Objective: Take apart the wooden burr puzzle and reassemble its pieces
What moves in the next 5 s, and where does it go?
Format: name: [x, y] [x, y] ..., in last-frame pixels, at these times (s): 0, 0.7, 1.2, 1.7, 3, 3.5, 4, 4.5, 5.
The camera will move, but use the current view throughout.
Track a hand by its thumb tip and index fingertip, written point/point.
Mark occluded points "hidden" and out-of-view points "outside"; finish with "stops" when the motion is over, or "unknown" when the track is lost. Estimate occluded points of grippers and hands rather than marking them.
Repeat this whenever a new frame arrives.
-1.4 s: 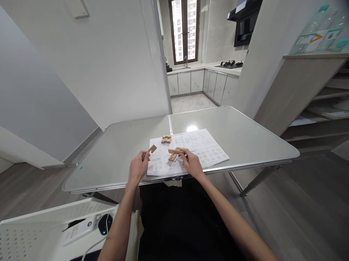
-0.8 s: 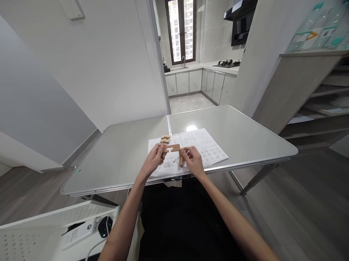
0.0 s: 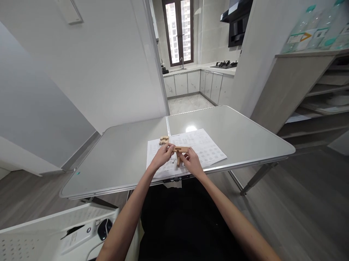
dark notched wooden slat: [177, 149] [169, 143] [166, 150] [164, 143] [181, 151] [180, 151] [178, 150] [178, 152] [176, 152]
left hand: [176, 145]/[176, 150] [169, 147]/[166, 145] [172, 153]/[171, 151] [164, 143]/[169, 142] [178, 145]/[180, 144] [179, 147]/[179, 147] [175, 144]/[176, 145] [175, 146]/[176, 149] [186, 167]/[181, 150]

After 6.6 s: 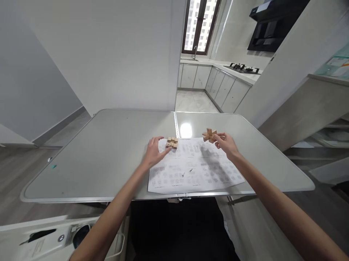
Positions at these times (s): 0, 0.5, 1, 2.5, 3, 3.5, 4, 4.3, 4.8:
light notched wooden block: [176, 144] [176, 144] [176, 144] [175, 139] [172, 145] [178, 137] [179, 137] [179, 140] [173, 142]
light notched wooden block: [168, 143] [168, 142] [164, 141] [164, 132] [163, 128] stops
left hand: [171, 148]/[165, 139] [174, 150]/[172, 135] [169, 150]/[166, 135] [172, 146]/[166, 135] [175, 152]/[171, 133] [163, 133]/[165, 137] [167, 143]/[168, 135] [173, 150]/[173, 136] [175, 150]/[172, 137]
right hand: [212, 135]/[216, 137] [215, 135]/[220, 136] [179, 149]/[179, 141] [177, 140]/[174, 140] [175, 147]/[171, 145] [177, 139]/[175, 139] [183, 134]/[180, 139] [180, 137]/[180, 142] [176, 140]/[172, 145]

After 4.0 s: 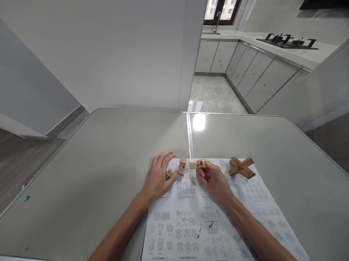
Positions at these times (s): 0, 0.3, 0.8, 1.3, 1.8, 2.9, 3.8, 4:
light notched wooden block: [183, 166] [184, 168] [184, 176] [185, 174] [185, 179] [186, 182] [174, 166] [174, 166]
light notched wooden block: [197, 165] [197, 169] [187, 171] [186, 170] [187, 171] [183, 176] [173, 163] [173, 163]
light notched wooden block: [168, 175] [168, 175] [168, 175] [168, 175] [168, 175] [168, 175] [185, 179] [190, 171]
left hand: [178, 170]/[179, 157] [187, 181]/[186, 159] [190, 184]/[186, 163] [189, 183]/[189, 168] [192, 190]/[189, 162] [194, 185]/[187, 170] [184, 171]/[171, 155] [185, 173]/[172, 156]
right hand: [205, 161]/[199, 168] [199, 166]/[197, 171] [192, 171]/[186, 176] [189, 171]/[196, 181] [196, 166]/[200, 178] [190, 169]/[197, 184] [186, 180]/[182, 175] [193, 173]/[189, 169]

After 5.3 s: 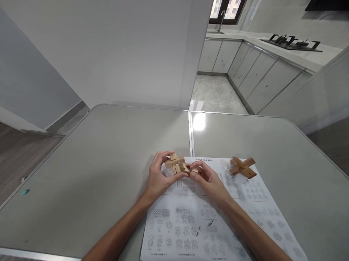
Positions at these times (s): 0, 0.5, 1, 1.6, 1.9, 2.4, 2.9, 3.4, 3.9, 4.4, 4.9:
light notched wooden block: [176, 165] [174, 163] [181, 172] [183, 174] [183, 173] [184, 175] [183, 173] [182, 172] [183, 173] [180, 170] [186, 166]
light notched wooden block: [174, 162] [173, 161] [179, 167] [182, 170] [181, 169] [183, 170] [182, 168] [180, 167] [182, 168] [178, 166] [185, 169]
light notched wooden block: [189, 170] [191, 169] [189, 169] [189, 175] [189, 174] [198, 170] [200, 165] [196, 168] [197, 166] [191, 171] [191, 172]
left hand: [187, 173]/[175, 154] [185, 170]/[174, 153] [193, 183]/[183, 160] [192, 183]/[185, 162] [194, 183]/[185, 162] [196, 187]/[186, 163] [194, 185]/[185, 163] [193, 183]/[182, 163] [193, 184]/[184, 162] [191, 179]/[181, 158] [190, 179]/[189, 158]
right hand: [190, 171]/[190, 169] [197, 164]/[190, 167] [192, 167]/[185, 173] [191, 171]/[181, 172] [191, 169]/[180, 172] [202, 166]/[195, 169] [207, 158]/[197, 163] [201, 165]/[194, 164] [202, 161]/[192, 162] [197, 166]/[182, 166] [196, 166]/[183, 166]

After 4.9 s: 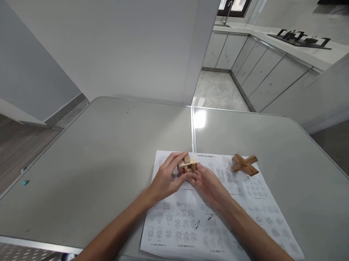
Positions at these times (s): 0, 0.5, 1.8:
light notched wooden block: [187, 162] [191, 167] [202, 165]
light notched wooden block: [187, 165] [190, 163] [200, 164]
light notched wooden block: [193, 167] [194, 165] [202, 167]
left hand: [191, 174]/[191, 154] [182, 168]/[192, 154] [193, 182]/[192, 152]
right hand: [197, 162]/[184, 161] [198, 159]/[185, 160] [208, 162]/[208, 172]

